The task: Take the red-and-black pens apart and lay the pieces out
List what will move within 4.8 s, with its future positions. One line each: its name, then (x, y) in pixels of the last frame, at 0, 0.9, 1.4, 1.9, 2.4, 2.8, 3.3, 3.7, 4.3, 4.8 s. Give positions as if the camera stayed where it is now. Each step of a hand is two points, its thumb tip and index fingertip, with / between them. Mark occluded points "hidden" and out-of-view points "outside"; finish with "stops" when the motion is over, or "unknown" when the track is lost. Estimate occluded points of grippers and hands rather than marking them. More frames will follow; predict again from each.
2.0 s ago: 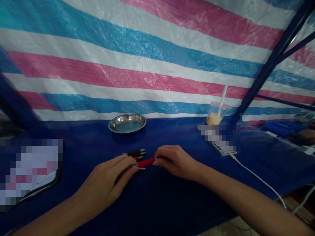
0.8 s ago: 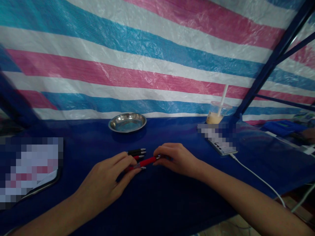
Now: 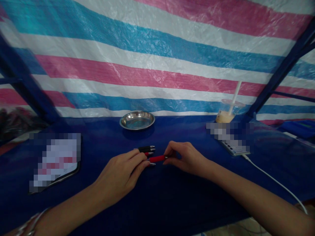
red pen barrel: (157, 159) (148, 171) (145, 174) stops
red pen barrel: (149, 164) (149, 164) (149, 164) (149, 164) (149, 164) (147, 158) (155, 157) (154, 158) (156, 157) (154, 155)
small silver pen tip: (166, 157) (172, 142) hidden hidden hidden hidden hidden hidden hidden hidden
small silver pen tip: (153, 164) (153, 164) (153, 164) (153, 164) (153, 164) (156, 156) (164, 155) (165, 154) (167, 152) (168, 150)
left hand: (147, 161)/(148, 164) (143, 170)/(140, 174) (138, 178)/(135, 180) (137, 178)/(133, 177) (134, 167)/(133, 166) (138, 161)/(136, 162) (145, 161)/(144, 161) (146, 163)/(145, 160) (146, 163)/(146, 163) (145, 157)/(136, 176)
right hand: (164, 163)/(165, 157) (173, 143)/(171, 142) (179, 141)/(177, 143) (180, 144)/(178, 144) (178, 143)/(176, 139) (172, 145)/(172, 143) (165, 157)/(167, 161) (165, 158)/(166, 159) (165, 154)/(166, 160) (171, 152)/(168, 151)

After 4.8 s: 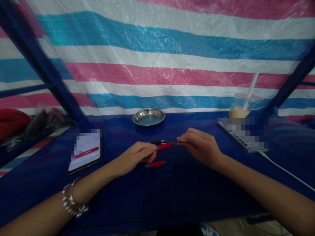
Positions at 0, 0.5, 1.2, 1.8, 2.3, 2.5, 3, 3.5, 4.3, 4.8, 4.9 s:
red pen barrel: (165, 146) (159, 158) (158, 161) stops
red pen barrel: (155, 147) (155, 147) (155, 148) (155, 138) (158, 141) (159, 142) (161, 145) (161, 146) (159, 146) stops
small silver pen tip: (178, 142) (190, 130) hidden hidden hidden hidden hidden hidden hidden hidden hidden
small silver pen tip: (162, 147) (162, 147) (162, 148) (166, 135) (168, 137) (169, 137) (172, 143) (172, 143) (171, 142) (175, 138) (176, 137)
left hand: (157, 146)/(150, 163) (154, 160)/(144, 161) (151, 153)/(151, 150) (147, 144)/(146, 144) (150, 146)/(149, 146) (151, 148)/(150, 147) (152, 148)/(153, 149) (153, 150)/(154, 149) (153, 142)/(155, 142) stops
right hand: (181, 143)/(179, 143) (192, 134)/(189, 132) (185, 142)/(186, 140) (159, 193)/(157, 177) (163, 170)/(165, 165) (165, 147)/(173, 149) (167, 146)/(170, 148) (167, 144)/(166, 142) (166, 146)/(166, 144) stops

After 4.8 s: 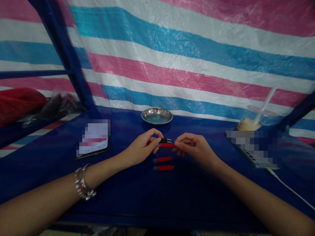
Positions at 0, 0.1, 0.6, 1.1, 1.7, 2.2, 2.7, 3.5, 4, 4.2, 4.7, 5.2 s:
red pen barrel: (167, 146) (167, 145) (164, 149) (162, 155) stops
small silver pen tip: (169, 142) (169, 142) (169, 142) (169, 142) (169, 142) (171, 144) (176, 143) (177, 141) (178, 142) (177, 142) (178, 143) (181, 139)
left hand: (163, 140)/(163, 140) (163, 140)/(163, 140) (159, 146)/(163, 144) (159, 143)/(156, 146) (153, 143)/(156, 140) (156, 145)/(155, 144) (160, 144)/(160, 144) (160, 143)/(160, 144) (160, 144)/(160, 144) (160, 144)/(160, 144) (160, 143)/(160, 145) (157, 141)/(155, 145)
right hand: (175, 145)/(176, 144) (175, 146)/(176, 145) (187, 137)/(185, 137) (188, 144)/(186, 143) (180, 147)/(177, 144) (178, 148)/(175, 145) (177, 145)/(176, 146) (177, 145)/(176, 142) (178, 144)/(177, 143) (176, 145)/(176, 142) (179, 144)/(177, 142) (183, 141)/(179, 141)

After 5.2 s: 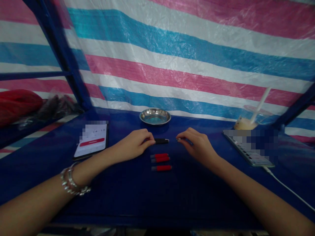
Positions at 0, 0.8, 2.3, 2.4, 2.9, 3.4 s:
black pen barrel: (161, 140) (161, 140) (167, 140) (167, 139) (166, 140) (160, 131)
small silver pen tip: (167, 140) (167, 140) (174, 140) (175, 139) (177, 137) (180, 135)
left hand: (154, 142)/(153, 146) (152, 140)/(152, 137) (157, 141)/(159, 142) (157, 140)/(159, 142) (159, 140)/(159, 143) (152, 134)/(150, 139)

